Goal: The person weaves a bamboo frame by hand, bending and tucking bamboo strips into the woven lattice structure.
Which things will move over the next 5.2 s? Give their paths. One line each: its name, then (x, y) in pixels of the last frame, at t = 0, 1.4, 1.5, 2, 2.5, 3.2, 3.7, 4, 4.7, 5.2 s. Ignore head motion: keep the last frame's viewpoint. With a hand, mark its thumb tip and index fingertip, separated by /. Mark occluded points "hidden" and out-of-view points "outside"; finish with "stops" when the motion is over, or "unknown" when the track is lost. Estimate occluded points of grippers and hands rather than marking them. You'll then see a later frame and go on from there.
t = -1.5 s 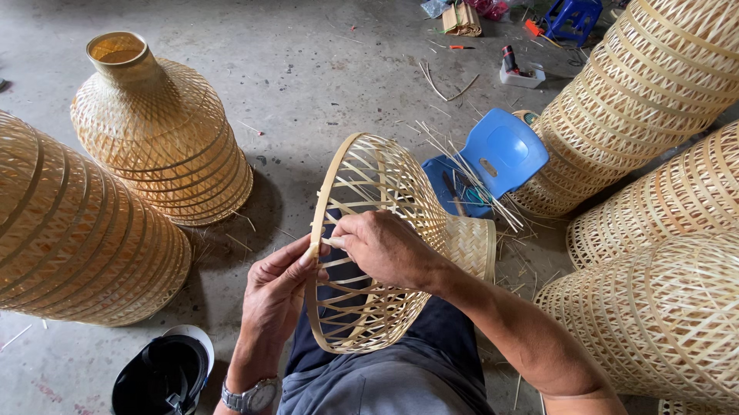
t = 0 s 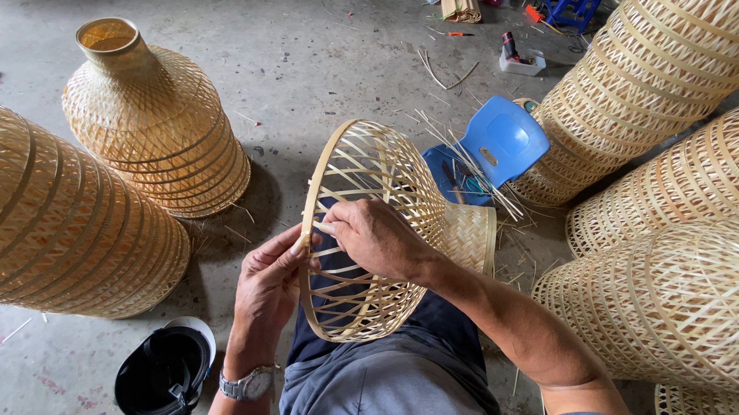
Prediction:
open-weave bamboo lampshade frame: (390, 228) (397, 231) (398, 232) (397, 235) (390, 240) (403, 251) (407, 250) (409, 250) stops
left hand: (298, 245)/(308, 225) (303, 256)/(314, 236) (304, 256)/(315, 236) (304, 256)/(314, 233) (297, 264)/(308, 241) (334, 261)/(336, 243) (332, 252)/(334, 242) (348, 266)/(343, 245) (338, 269)/(345, 243) (325, 267)/(336, 250)
right hand: (325, 223)/(330, 232) (317, 234)/(320, 238) (318, 234)/(322, 238) (340, 257)/(339, 253) (446, 227)/(463, 213) (487, 268)/(508, 245) (486, 270)/(505, 247) (488, 270)/(507, 247) (497, 280)/(518, 261) (491, 293)/(518, 272)

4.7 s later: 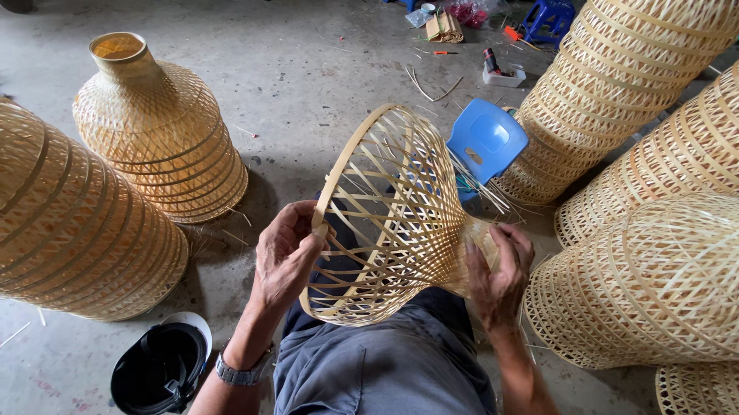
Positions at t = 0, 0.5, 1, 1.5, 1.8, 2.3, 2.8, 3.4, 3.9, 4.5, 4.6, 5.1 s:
left hand: (319, 228)/(326, 209) (309, 231)/(318, 217) (314, 234)/(322, 221) (311, 227)/(318, 219) (307, 239)/(324, 220) (309, 231)/(325, 213) (316, 237)/(322, 218) (318, 244)/(312, 237) (316, 245)/(313, 240) (317, 249)/(314, 241) (318, 249)/(314, 241) (317, 243)/(312, 236)
right hand: (471, 246)/(491, 229) (465, 254)/(488, 234) (465, 252)/(486, 234) (462, 251)/(485, 230) (467, 250)/(486, 230) (465, 246)/(491, 226) (339, 281)/(334, 242) (339, 265)/(337, 235) (342, 261)/(331, 231) (344, 265)/(330, 232) (345, 264)/(329, 232) (349, 262)/(343, 235)

